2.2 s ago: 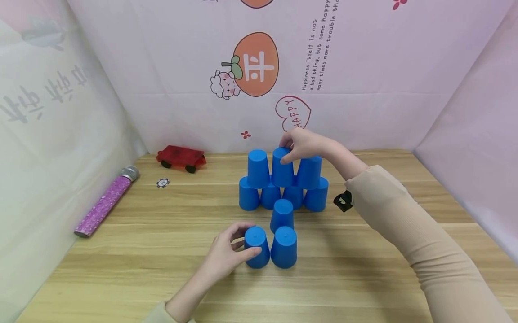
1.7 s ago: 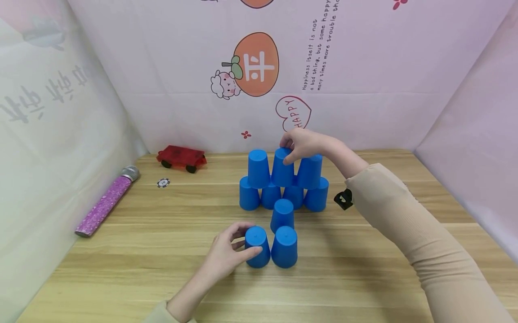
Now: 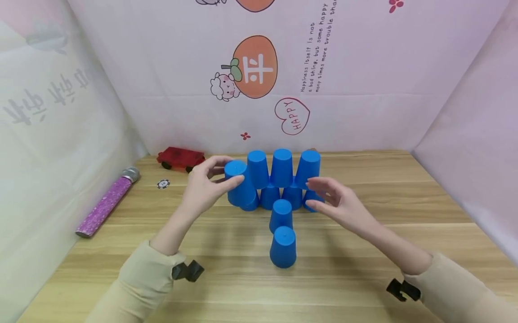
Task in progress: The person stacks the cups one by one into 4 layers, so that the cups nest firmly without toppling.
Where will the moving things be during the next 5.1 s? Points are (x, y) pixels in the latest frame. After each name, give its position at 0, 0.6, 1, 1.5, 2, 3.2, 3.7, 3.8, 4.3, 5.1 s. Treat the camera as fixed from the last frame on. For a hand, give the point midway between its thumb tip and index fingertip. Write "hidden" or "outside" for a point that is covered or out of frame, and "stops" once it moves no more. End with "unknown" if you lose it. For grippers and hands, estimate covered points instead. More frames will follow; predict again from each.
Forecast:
blue plastic cup: (240, 183) (239, 150) (247, 139) (259, 138) (267, 138) stops
blue plastic cup: (283, 248) (283, 248) (283, 248) (283, 248) (283, 247) (286, 247) (308, 227) (315, 221) (345, 184) (313, 134)
left hand: (242, 168) (243, 133) (250, 122) (264, 120) (273, 121) (272, 120) (255, 125) (252, 130) (236, 157) (251, 180)
right hand: (314, 191) (304, 222) (298, 233) (291, 236) (289, 237) (291, 235) (316, 216) (324, 209) (352, 174) (320, 121)

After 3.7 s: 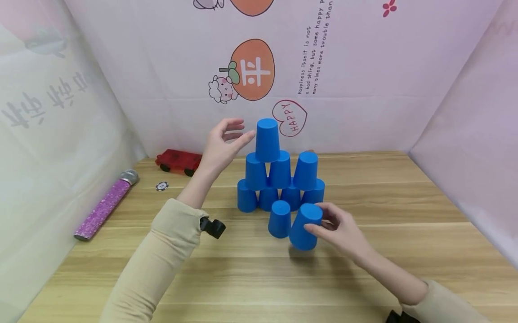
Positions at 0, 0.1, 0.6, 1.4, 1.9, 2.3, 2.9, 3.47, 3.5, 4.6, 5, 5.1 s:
blue plastic cup: (306, 227) (313, 221) (342, 184) (310, 135) (298, 139) stops
blue plastic cup: (279, 219) (279, 219) (279, 219) (279, 219) (279, 219) (279, 219) (281, 219) (282, 220) (282, 221) (265, 209) (253, 187) (252, 183)
left hand: (253, 127) (250, 132) (235, 158) (250, 181) (265, 194) (280, 204) (287, 209) (288, 210) (288, 211) (271, 196) (258, 174) (256, 169)
right hand: (314, 216) (321, 210) (349, 174) (316, 122) (304, 125) (303, 127) (303, 128) (303, 128) (303, 128) (328, 120) (344, 132) (347, 136)

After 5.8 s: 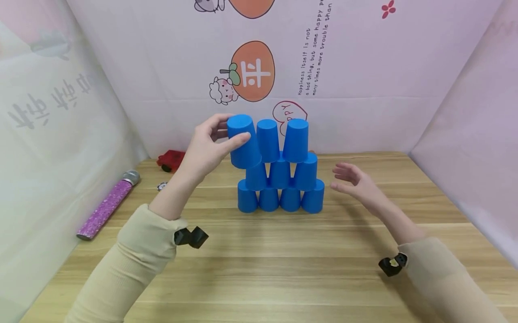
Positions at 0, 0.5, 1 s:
blue plastic cup: (244, 142) (254, 113) hidden
left hand: (248, 125) (257, 95) unknown
right hand: (339, 173) (325, 187) unknown

